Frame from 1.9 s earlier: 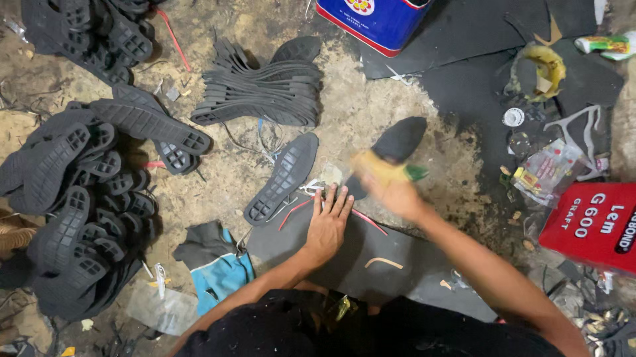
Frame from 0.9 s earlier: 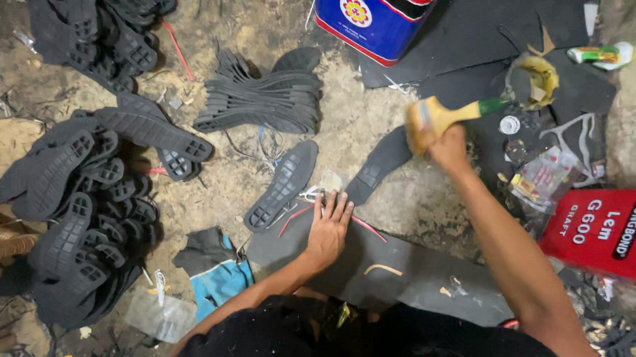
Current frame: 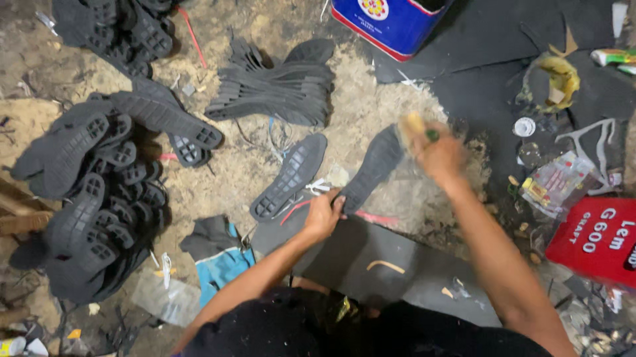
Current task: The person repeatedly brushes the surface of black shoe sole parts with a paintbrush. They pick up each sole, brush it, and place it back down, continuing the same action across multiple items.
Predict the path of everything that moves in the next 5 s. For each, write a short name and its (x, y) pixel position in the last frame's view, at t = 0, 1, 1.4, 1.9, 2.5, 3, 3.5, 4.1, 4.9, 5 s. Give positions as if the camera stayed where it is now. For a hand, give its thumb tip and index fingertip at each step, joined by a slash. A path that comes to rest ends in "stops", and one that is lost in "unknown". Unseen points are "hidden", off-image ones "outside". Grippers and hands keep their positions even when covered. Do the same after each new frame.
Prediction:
wooden paintbrush with green tip: (417, 131) (442, 169) (435, 171) (441, 174) (391, 181) (426, 109) (403, 140) (381, 174) (461, 191) (473, 193)
black shoe sole: (374, 169) (150, 107) stops
black shoe sole: (290, 177) (290, 177) (301, 170) (344, 183) (392, 160) (386, 165) (383, 168) (394, 158) (400, 167) (401, 169)
left hand: (342, 197)/(344, 193) (253, 160)/(234, 145) (288, 207)/(271, 181) (347, 177)/(346, 175) (353, 226)/(359, 201) (352, 224)/(358, 200) (353, 225)/(359, 201) (352, 226)/(358, 203) (414, 154)/(407, 134) (421, 152)/(415, 141)
right hand: (406, 141)/(416, 134) (418, 168)/(422, 166) (422, 173)/(434, 174) (423, 178)/(437, 167) (399, 174)/(406, 157) (401, 132)/(410, 126) (390, 137)/(391, 152) (382, 174)/(371, 161) (441, 179)/(448, 174) (454, 183)/(466, 178)

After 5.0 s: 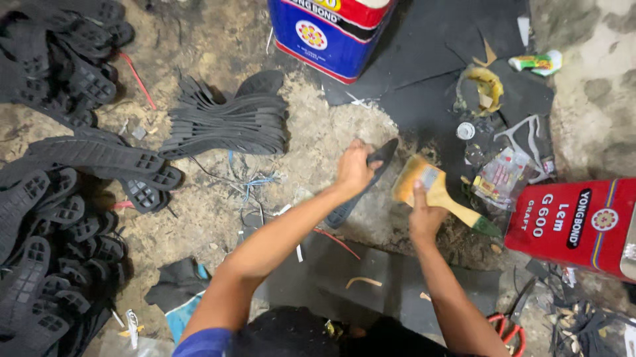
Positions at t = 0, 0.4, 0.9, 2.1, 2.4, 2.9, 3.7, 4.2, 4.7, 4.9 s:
wooden paintbrush with green tip: (435, 193) (423, 182) (399, 124) (347, 172) (423, 146) (448, 178) (444, 177) (384, 172) (345, 187) (372, 137)
black shoe sole: (366, 181) (349, 171) (349, 172) (348, 170) (350, 169) (260, 115) (319, 173) (335, 161) (347, 163) (343, 170)
left hand: (382, 162)/(374, 153) (334, 203)/(319, 175) (325, 238)/(328, 214) (326, 237)/(328, 214) (332, 214)/(319, 195) (236, 136)/(226, 117) (311, 182)/(318, 184) (323, 207)/(315, 181) (328, 236)/(328, 210) (328, 234)/(329, 208)
right hand: (416, 187)/(426, 180) (403, 175)/(413, 169) (379, 130)/(386, 130) (344, 178)/(345, 168) (406, 144)/(414, 140) (429, 169)/(441, 166) (423, 167)/(434, 158) (368, 170)/(369, 168) (347, 189)/(348, 165) (357, 149)/(359, 142)

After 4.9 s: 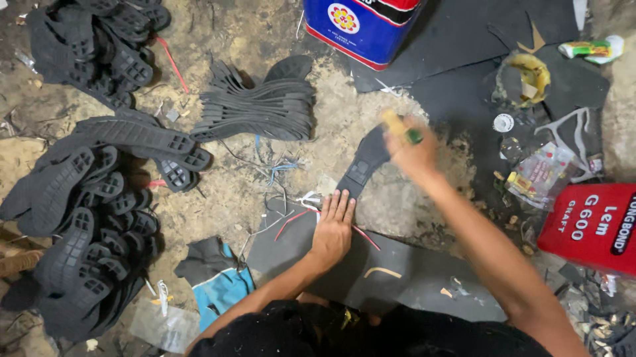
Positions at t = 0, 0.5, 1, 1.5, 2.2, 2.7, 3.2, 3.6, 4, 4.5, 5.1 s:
wooden paintbrush with green tip: (399, 127) (420, 115) (401, 140) (368, 171) (377, 157) (429, 123) (411, 140) (439, 165) (367, 176) (420, 114) (431, 184)
black shoe sole: (367, 161) (367, 161) (365, 163) (374, 155) (371, 158) (371, 157) (370, 157) (378, 152) (364, 167) (366, 166) (133, 134)
left hand: (348, 223)/(350, 198) (348, 226)/(351, 199) (341, 225)/(343, 201) (340, 226)/(344, 201) (339, 224)/(344, 199) (340, 225)/(343, 200) (342, 220)/(344, 196) (357, 193)/(354, 176) (341, 204)/(336, 188) (340, 201)/(337, 185) (210, 183)/(189, 177)
right hand: (383, 139)/(385, 131) (402, 118)/(411, 103) (388, 139)/(391, 132) (367, 178)/(366, 160) (373, 163)/(383, 159) (414, 125)/(410, 118) (398, 147)/(400, 141) (411, 161)/(418, 155) (371, 169)/(364, 155) (404, 124)/(420, 129) (407, 187)/(411, 188)

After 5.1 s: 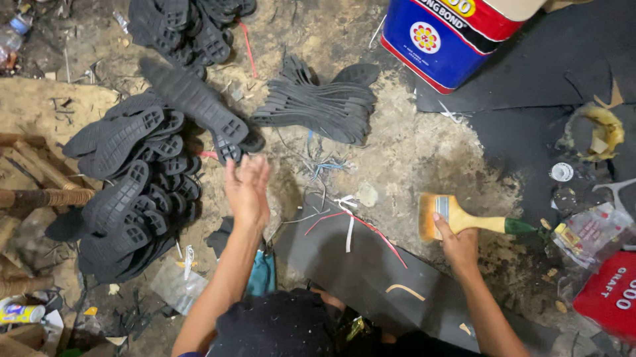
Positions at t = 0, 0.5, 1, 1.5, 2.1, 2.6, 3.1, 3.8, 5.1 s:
wooden paintbrush with green tip: (463, 219) (507, 277) outside outside outside (492, 261) (457, 232) (421, 167) (419, 185)
black shoe sole: hidden hidden hidden (308, 139) (329, 167) (332, 160) (415, 184) (397, 199) (400, 197)
stacked pair of black shoe soles: hidden hidden hidden (309, 135) (331, 170) stops
left hand: (250, 166)/(230, 157) (311, 142)/(306, 110) (293, 138)/(286, 103) (289, 140)/(292, 123) (329, 176)/(320, 166) (311, 190)/(315, 163) (404, 221)/(403, 195) (365, 259)/(372, 235) (365, 260)/(374, 235)
right hand: (437, 216)/(440, 218) (479, 273)/(487, 267) outside outside (578, 356)/(593, 348) (463, 260)/(476, 250) (447, 233)/(462, 221) (408, 177)/(402, 161) (413, 197)/(416, 182)

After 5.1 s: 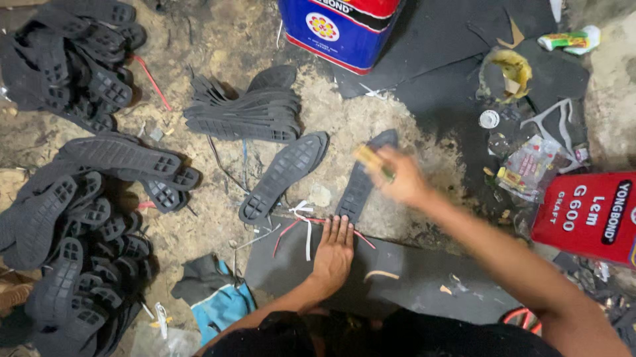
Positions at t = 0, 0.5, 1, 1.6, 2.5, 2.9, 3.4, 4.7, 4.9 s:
wooden paintbrush with green tip: (374, 163) (360, 182) (444, 150) (450, 159) (401, 110) (410, 130) (404, 115) (489, 142) (489, 140)
black shoe sole: (362, 178) (366, 173) (380, 163) (373, 163) (367, 167) (365, 168) (365, 170) (342, 181) (293, 135)
left hand: (348, 249)/(349, 222) (348, 248)/(348, 225) (381, 178)/(367, 146) (355, 200)/(350, 181) (345, 238)/(349, 212) (343, 238)/(349, 213) (345, 236)/(349, 210) (340, 209)/(349, 197) (278, 144)/(275, 127)
right hand: (371, 176)/(370, 161) (361, 189)/(365, 168) (420, 148)/(427, 138) (427, 154)/(432, 151) (386, 122)/(397, 130) (402, 140)/(406, 127) (393, 126)/(394, 119) (463, 130)/(481, 124) (465, 131)/(478, 124)

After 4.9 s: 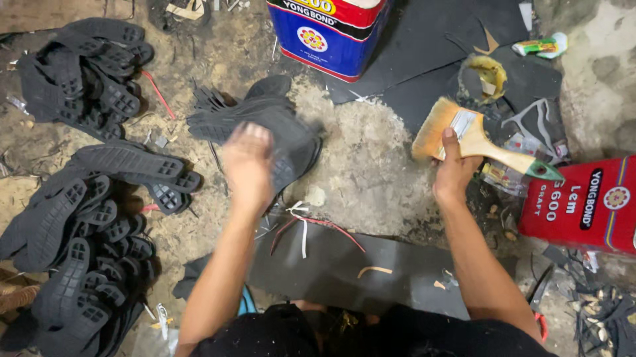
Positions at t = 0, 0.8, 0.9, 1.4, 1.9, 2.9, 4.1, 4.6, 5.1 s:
wooden paintbrush with green tip: (474, 140) (467, 139) (458, 140) (403, 139) (399, 165) (353, 193) (362, 177) (365, 159) (370, 195)
black shoe sole: (288, 139) (342, 174) (350, 172) (359, 189) (345, 168) (363, 160) stops
left hand: (274, 147)/(271, 131) (343, 191)/(349, 177) (338, 184)/(342, 170) (337, 211)/(340, 198) (344, 201)/(342, 172) (345, 234)/(348, 209) (332, 234)/(338, 209) stops
right hand: (451, 132)/(464, 126) (445, 128)/(461, 118) (433, 135)/(451, 127) (388, 152)/(393, 148) (378, 165)/(380, 171) (361, 185)/(359, 172) (362, 175)/(358, 158) (359, 163)/(365, 152) (367, 207)/(361, 189)

